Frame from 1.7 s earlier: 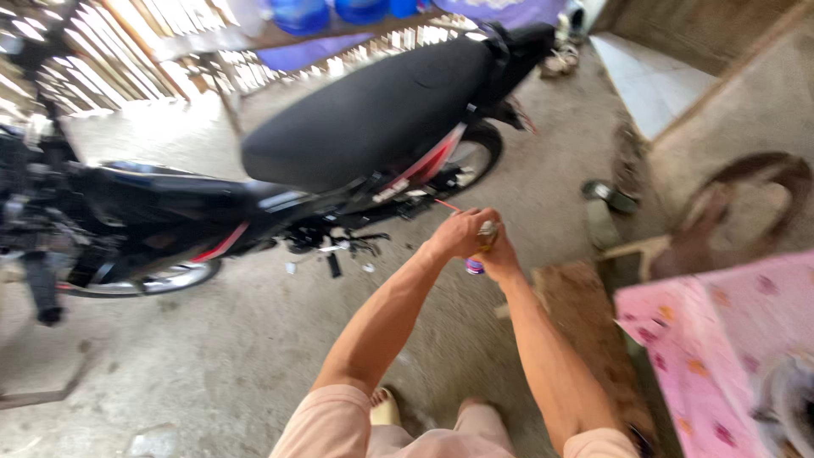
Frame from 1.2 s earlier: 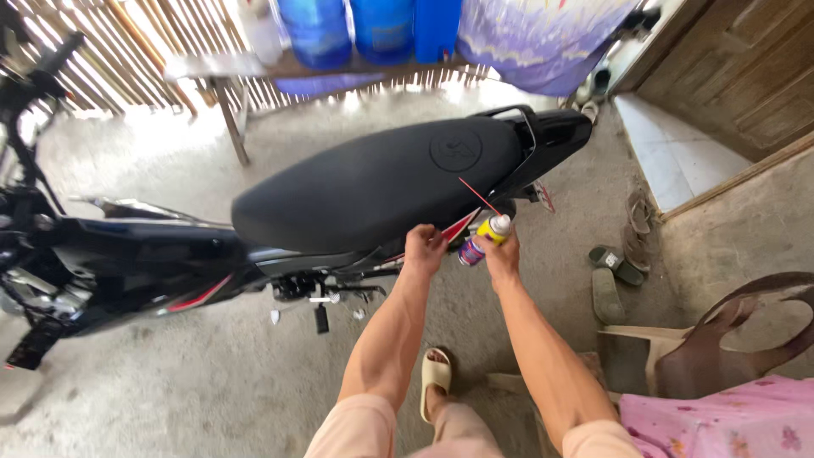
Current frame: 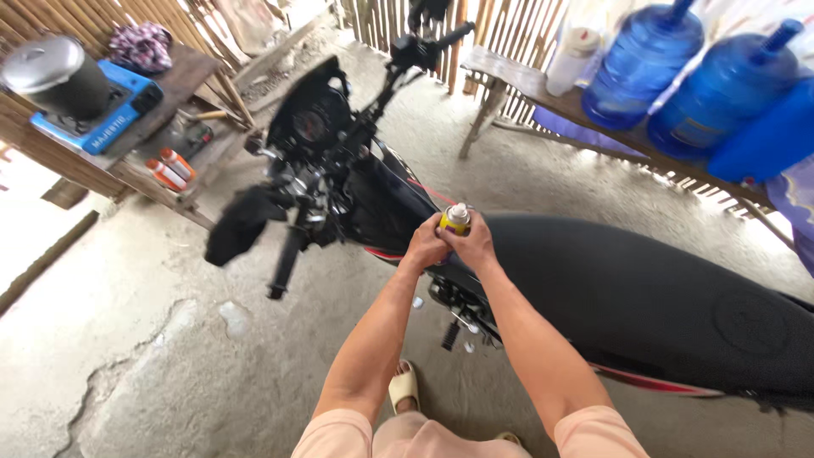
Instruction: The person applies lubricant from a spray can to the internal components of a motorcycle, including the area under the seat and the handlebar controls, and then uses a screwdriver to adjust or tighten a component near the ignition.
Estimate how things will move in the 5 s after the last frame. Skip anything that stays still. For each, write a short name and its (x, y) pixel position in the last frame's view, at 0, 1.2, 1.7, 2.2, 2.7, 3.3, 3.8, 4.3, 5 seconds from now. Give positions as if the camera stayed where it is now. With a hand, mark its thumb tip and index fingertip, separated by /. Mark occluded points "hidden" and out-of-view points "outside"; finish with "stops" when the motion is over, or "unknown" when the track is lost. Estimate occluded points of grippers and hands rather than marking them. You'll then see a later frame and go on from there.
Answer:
yellow and purple spray can with red straw: (455, 225) (547, 337) outside outside outside outside outside outside (586, 447)
bunch of keys: hidden hidden hidden outside outside outside outside outside (612, 456)
left hand: (457, 238)/(451, 212) (562, 363)/(566, 307) outside/(622, 437) outside outside outside outside outside outside/(595, 446)
right hand: (439, 230)/(460, 209) (575, 355)/(625, 344) outside outside outside outside outside outside (599, 457)/(612, 444)

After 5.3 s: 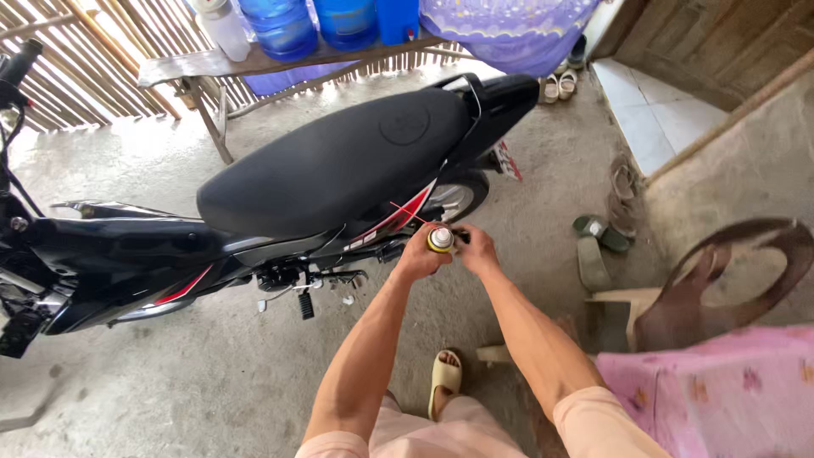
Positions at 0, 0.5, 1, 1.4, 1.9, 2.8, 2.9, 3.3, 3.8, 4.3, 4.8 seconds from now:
yellow and purple spray can with red straw: (440, 243) (438, 230) (443, 220) (459, 233) (460, 231) (307, 157) (279, 164) (281, 213) (355, 232) (480, 344) (494, 327)
bunch of keys: (460, 237) (481, 176) (486, 177) (495, 175) (497, 181) (410, 190) (408, 193) (392, 212) (429, 227) hidden hidden
black hinged motorcycle seat: (333, 163) (333, 163) (333, 163) (333, 163) (386, 140) (202, 88) (152, 106) (99, 128) (142, 154) stops
left hand: (453, 258)/(446, 231) (453, 233)/(442, 217) (456, 228)/(448, 211) (463, 248)/(457, 224) (463, 244)/(464, 213) (325, 161)/(301, 132) (303, 176)/(282, 155) (294, 224)/(282, 208) (371, 250)/(356, 226) (493, 362)/(476, 330) (506, 330)/(492, 302)
right hand: (453, 237)/(459, 228) (478, 180)/(486, 178) (480, 183)/(490, 182) (491, 176)/(497, 170) (489, 170)/(488, 172) (403, 179)/(403, 182) (401, 181)/(400, 180) (387, 197)/(386, 200) (422, 226)/(425, 228) (543, 362)/(565, 354) (519, 313)/(528, 295)

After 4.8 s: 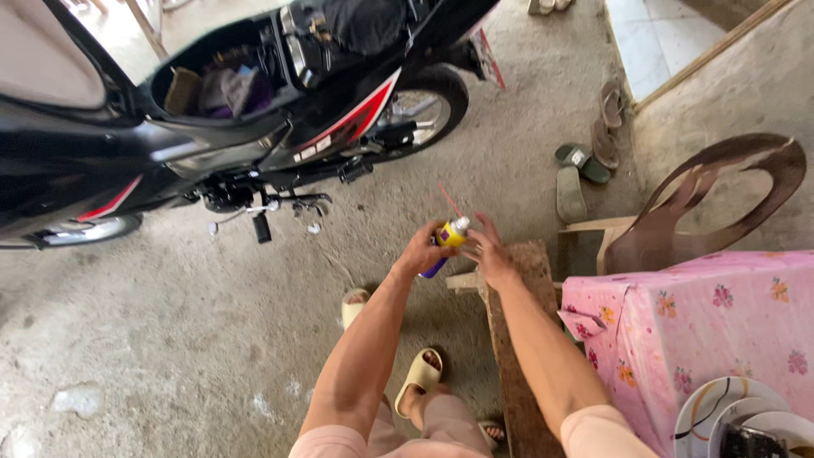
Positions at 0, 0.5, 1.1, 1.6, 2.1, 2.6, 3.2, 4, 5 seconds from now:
yellow and purple spray can with red straw: (444, 247) (429, 150) (429, 112) (429, 103) (427, 110) (427, 110) (426, 110) outside outside
left hand: (456, 250)/(444, 223) (430, 178)/(418, 151) (399, 142)/(394, 126) (394, 143)/(390, 134) (392, 144)/(391, 135) (391, 146)/(390, 137) (389, 141)/(387, 135) (380, 48)/(381, 48) outside
right hand: (468, 233)/(481, 216) (422, 131)/(450, 113) (430, 88)/(465, 75) (429, 81)/(459, 65) (424, 89)/(456, 74) (425, 89)/(455, 74) (421, 90)/(454, 75) outside outside

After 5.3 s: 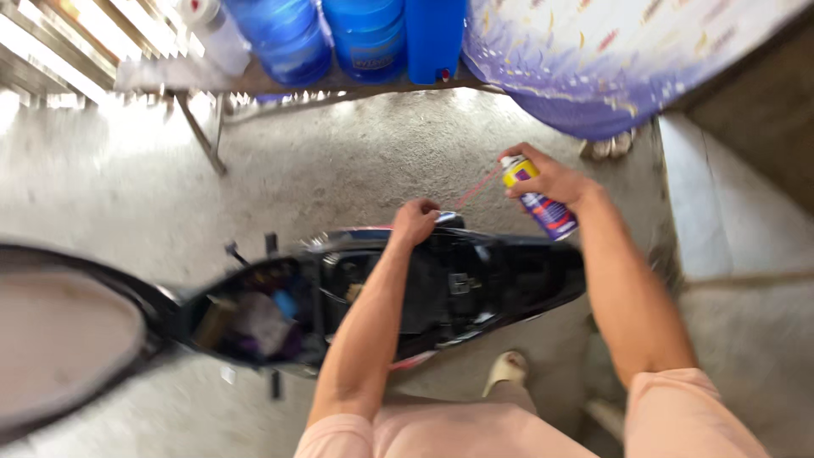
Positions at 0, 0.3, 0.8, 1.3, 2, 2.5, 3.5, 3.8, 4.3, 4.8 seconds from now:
yellow and purple spray can with red straw: (537, 197) (544, 168) (535, 166) (521, 178) (513, 170) (513, 171) (454, 231) (454, 206) (449, 172) (444, 236)
left hand: (437, 213)/(436, 207) (453, 185)/(449, 179) (427, 201)/(427, 194) (434, 230)/(427, 225) (444, 222)/(435, 218) (450, 223)/(442, 220) (399, 282)/(381, 281) (395, 243)/(401, 242) (375, 186)/(383, 196) (404, 195)/(405, 196)
right hand: (507, 197)/(499, 161) (521, 172)/(510, 137) (518, 173)/(504, 142) (507, 185)/(487, 161) (501, 176)/(481, 154) (502, 177)/(482, 155) (436, 248)/(404, 218) (434, 222)/(405, 192) (424, 171)/(420, 134) (438, 221)/(455, 193)

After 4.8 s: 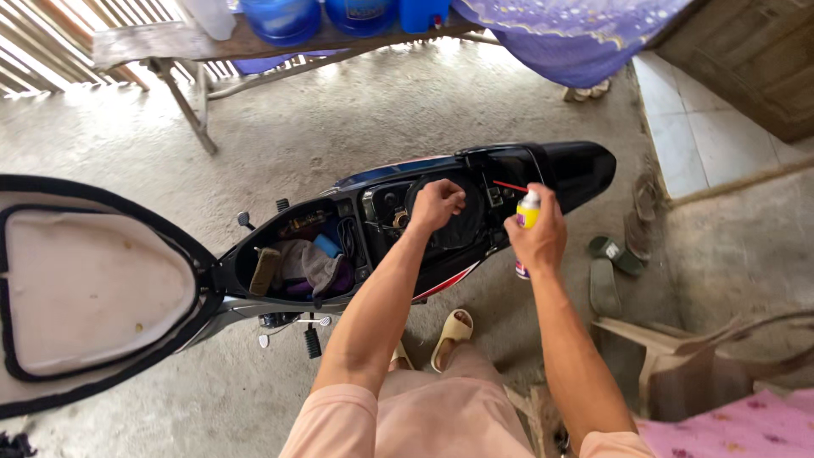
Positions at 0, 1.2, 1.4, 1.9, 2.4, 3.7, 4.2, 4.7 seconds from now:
yellow and purple spray can with red straw: (527, 229) (516, 236) (516, 237) (513, 226) (516, 226) (522, 226) (506, 240) (460, 228)
left hand: (463, 192)/(462, 193) (469, 200)/(468, 205) (469, 199)/(467, 204) (470, 200)/(467, 204) (470, 200)/(467, 205) (470, 201)/(466, 205) (446, 203)/(448, 209) (394, 236)/(400, 238)
right hand: (515, 215)/(534, 185) (504, 234)/(524, 209) (504, 236)/(521, 210) (503, 228)/(519, 200) (505, 227)/(522, 198) (511, 225)/(531, 199) (493, 222)/(517, 197) (444, 210)/(463, 180)

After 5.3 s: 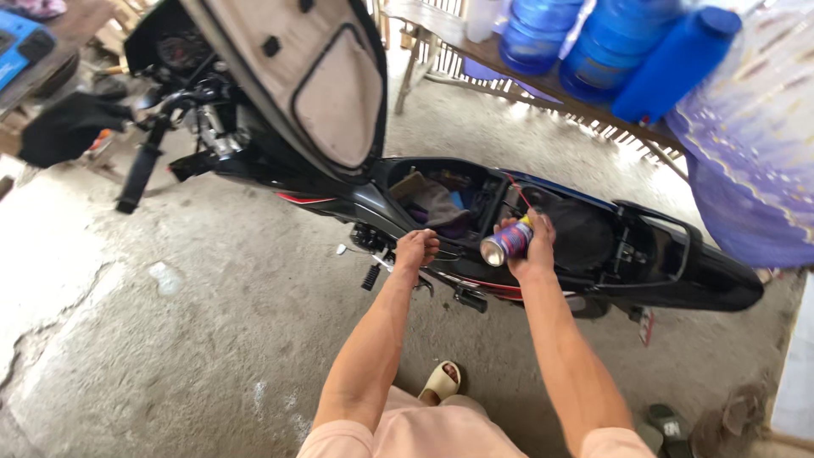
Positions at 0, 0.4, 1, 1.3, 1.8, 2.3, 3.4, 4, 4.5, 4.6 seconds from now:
yellow and purple spray can with red straw: (509, 239) (396, 236) (254, 240) (228, 222) (223, 189) (197, 183) (170, 203) (155, 192) stops
left hand: (428, 230)/(434, 233) (342, 224)/(349, 225) (216, 208)/(229, 208) (205, 199)/(218, 208) (189, 199)/(201, 200) (177, 160)/(188, 160) (194, 161)/(208, 159) stops
right hand: (533, 216)/(539, 220) (400, 201)/(405, 197) (230, 224)/(247, 202) (203, 212)/(217, 181) (198, 176)/(218, 149) (182, 168)/(202, 139) (177, 191)/(176, 163) (149, 177)/(156, 153) stops

